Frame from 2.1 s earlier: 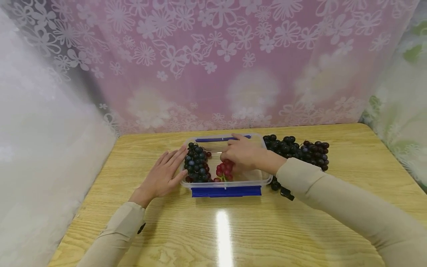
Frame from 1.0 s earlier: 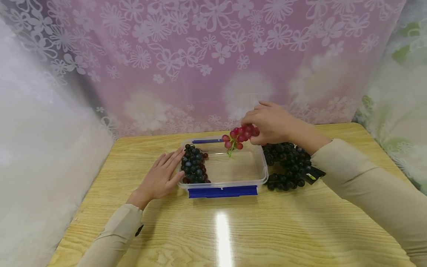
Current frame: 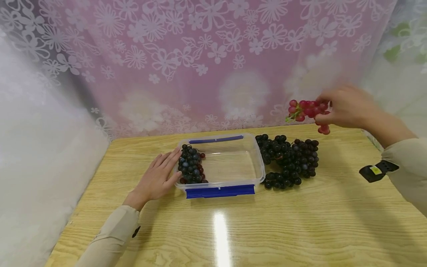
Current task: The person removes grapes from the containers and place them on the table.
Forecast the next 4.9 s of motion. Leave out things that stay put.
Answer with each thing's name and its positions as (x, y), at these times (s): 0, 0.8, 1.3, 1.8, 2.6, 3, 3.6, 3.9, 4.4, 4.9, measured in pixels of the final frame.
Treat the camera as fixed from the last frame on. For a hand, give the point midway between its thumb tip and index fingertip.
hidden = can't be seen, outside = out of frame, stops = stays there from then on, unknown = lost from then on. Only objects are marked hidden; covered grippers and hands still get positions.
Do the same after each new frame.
bright red grape bunch: (311, 112) (329, 151) (326, 159) (324, 160) (332, 163) (334, 164) (342, 172) stops
right hand: (318, 114) (343, 150) (337, 157) (329, 160) (333, 161) (335, 151) (328, 137) (323, 136) (309, 134) (287, 132)

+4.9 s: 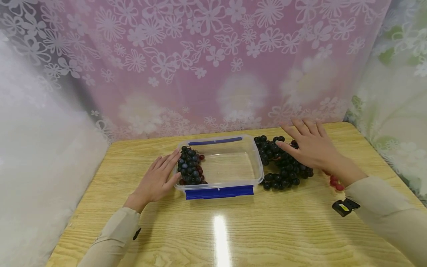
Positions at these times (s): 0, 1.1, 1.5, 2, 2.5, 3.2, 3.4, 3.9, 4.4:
right hand: (284, 133) (230, 135) (213, 137) (192, 149) (190, 159) stops

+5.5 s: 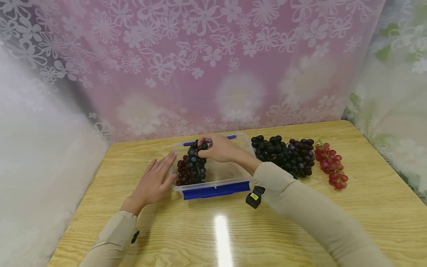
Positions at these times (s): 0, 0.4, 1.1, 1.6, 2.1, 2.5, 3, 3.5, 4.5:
blue-black grape bunch: (197, 162) (212, 149) (256, 133) (306, 135) (341, 144) (348, 153) (344, 159) (345, 157) (342, 156)
right hand: (203, 150) (217, 140) (261, 122) (312, 122) (346, 135) (351, 144) (346, 150) (347, 149) (352, 140)

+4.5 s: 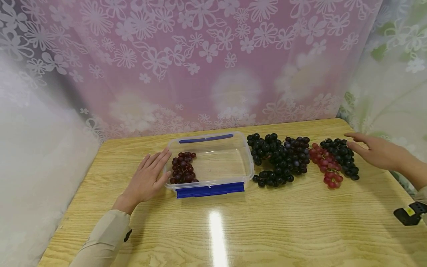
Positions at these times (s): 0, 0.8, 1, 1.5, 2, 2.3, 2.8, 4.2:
right hand: (347, 138) (326, 134) (314, 133) (282, 134) (246, 137) (224, 139) (195, 150) (189, 165)

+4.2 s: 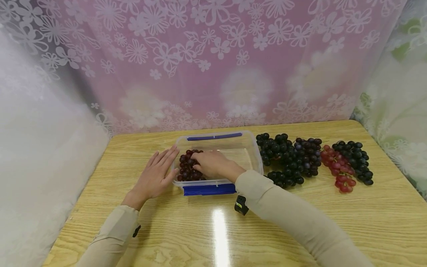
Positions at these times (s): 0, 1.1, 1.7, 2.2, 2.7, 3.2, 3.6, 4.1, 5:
dark maroon grape bunch: (189, 166) (189, 166) (199, 163) (208, 148) (231, 137) (272, 126) (316, 123) (373, 137) hidden
right hand: (197, 163) (198, 164) (206, 149) (219, 135) (237, 121) (278, 110) (326, 106) (384, 120) unknown

